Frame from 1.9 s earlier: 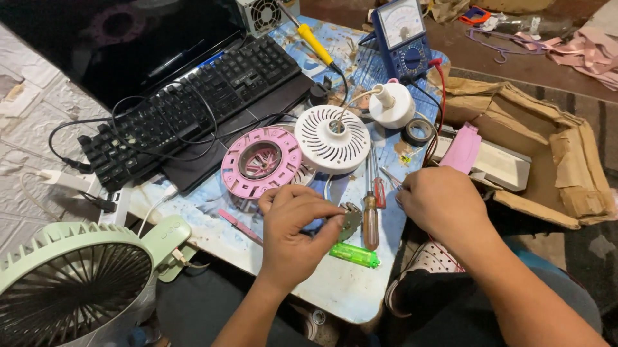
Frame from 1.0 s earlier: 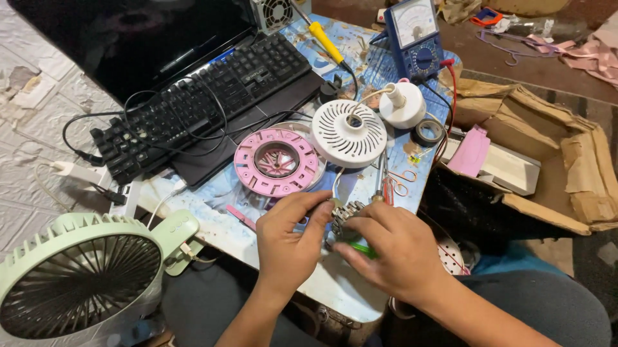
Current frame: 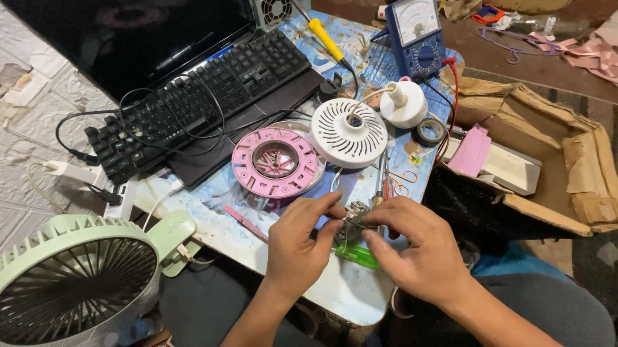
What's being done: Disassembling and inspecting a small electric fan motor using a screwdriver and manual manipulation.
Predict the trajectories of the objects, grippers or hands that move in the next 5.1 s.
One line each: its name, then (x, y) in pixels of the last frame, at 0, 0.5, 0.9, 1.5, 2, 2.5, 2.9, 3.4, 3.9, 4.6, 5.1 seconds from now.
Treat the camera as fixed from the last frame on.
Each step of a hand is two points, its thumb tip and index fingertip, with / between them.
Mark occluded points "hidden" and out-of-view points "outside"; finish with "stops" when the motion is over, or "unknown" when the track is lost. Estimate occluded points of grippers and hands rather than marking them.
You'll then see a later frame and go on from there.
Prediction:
left hand: (338, 216)/(340, 195) (338, 219)/(345, 197) (335, 220)/(343, 206) (329, 220)/(343, 209) (349, 226)/(351, 223) (347, 227)/(350, 230) (349, 227)/(348, 233) (348, 228)/(349, 229) (352, 229)/(352, 231) stops
right hand: (367, 232)/(362, 223) (357, 228)/(354, 220) (356, 228)/(353, 219) (365, 229)/(364, 222) (367, 230)/(368, 216) (372, 225)/(368, 232) (361, 231)/(360, 227) (364, 234)/(368, 217) (368, 224)/(365, 231) (374, 229)/(369, 236) (366, 229)/(366, 228)

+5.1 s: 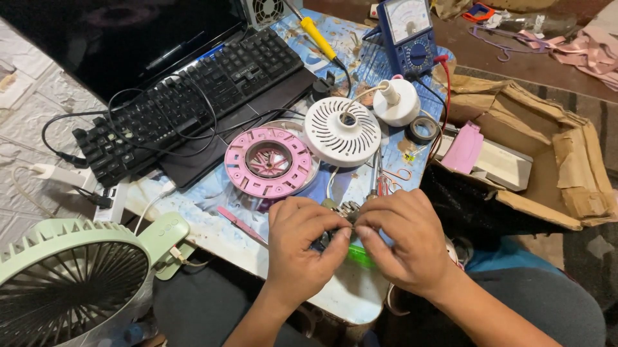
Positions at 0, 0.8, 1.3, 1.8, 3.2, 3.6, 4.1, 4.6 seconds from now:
green plastic lighter: (360, 255) (334, 274) (313, 277) (297, 269) (210, 201) stops
left hand: (348, 229)/(347, 231) (333, 276)/(327, 261) (304, 286)/(312, 269) (293, 281)/(291, 264) (334, 226)/(334, 220) (343, 229)/(343, 225) (352, 229)/(352, 231) (351, 231)/(353, 230)
right hand: (360, 228)/(360, 227) (348, 284)/(359, 274) (345, 284)/(351, 270) (356, 270)/(365, 260) (345, 256)/(363, 236) (359, 231)/(359, 223) (363, 231)/(365, 240) (363, 235)/(360, 226)

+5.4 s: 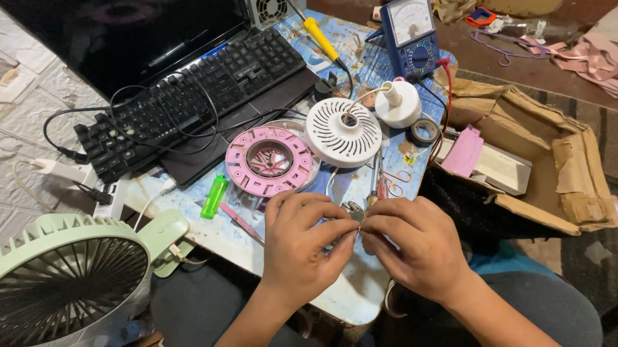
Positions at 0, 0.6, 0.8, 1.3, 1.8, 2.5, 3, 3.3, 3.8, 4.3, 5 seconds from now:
small metal fan motor stator: (352, 212) (352, 212) (353, 212) (353, 212) (353, 215) (343, 221) (350, 220) (348, 218) (349, 220) (350, 219) (341, 222)
left hand: (355, 228)/(356, 229) (353, 229)/(354, 227) (355, 228)/(356, 230) (353, 229)/(353, 229) (353, 230)/(353, 230) (319, 229)/(323, 222) (337, 231)/(346, 228) (337, 232)/(348, 231) (333, 233)/(349, 233) (341, 227)/(346, 228) (291, 242)/(298, 213)
right hand: (365, 233)/(364, 226) (367, 229)/(363, 221) (365, 232)/(364, 223) (366, 230)/(365, 224) (366, 235)/(367, 215) (336, 245)/(348, 237) (360, 233)/(365, 236) (353, 240)/(359, 234) (354, 246)/(362, 240) (357, 245)/(360, 229) (385, 236)/(384, 221)

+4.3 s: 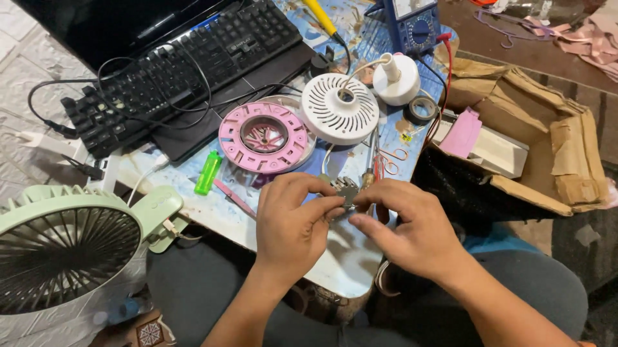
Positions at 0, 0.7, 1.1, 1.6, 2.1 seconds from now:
small metal fan motor stator: (345, 194) (336, 197) (336, 197) (341, 203) (337, 204)
left hand: (336, 202)/(341, 202) (285, 217)/(292, 187) (295, 218)/(293, 206) (321, 222)/(319, 201) (316, 224)/(318, 202)
right hand: (351, 218)/(355, 204) (380, 212)/(380, 197) (380, 197)/(379, 189) (355, 211)/(350, 194) (359, 215)/(357, 202)

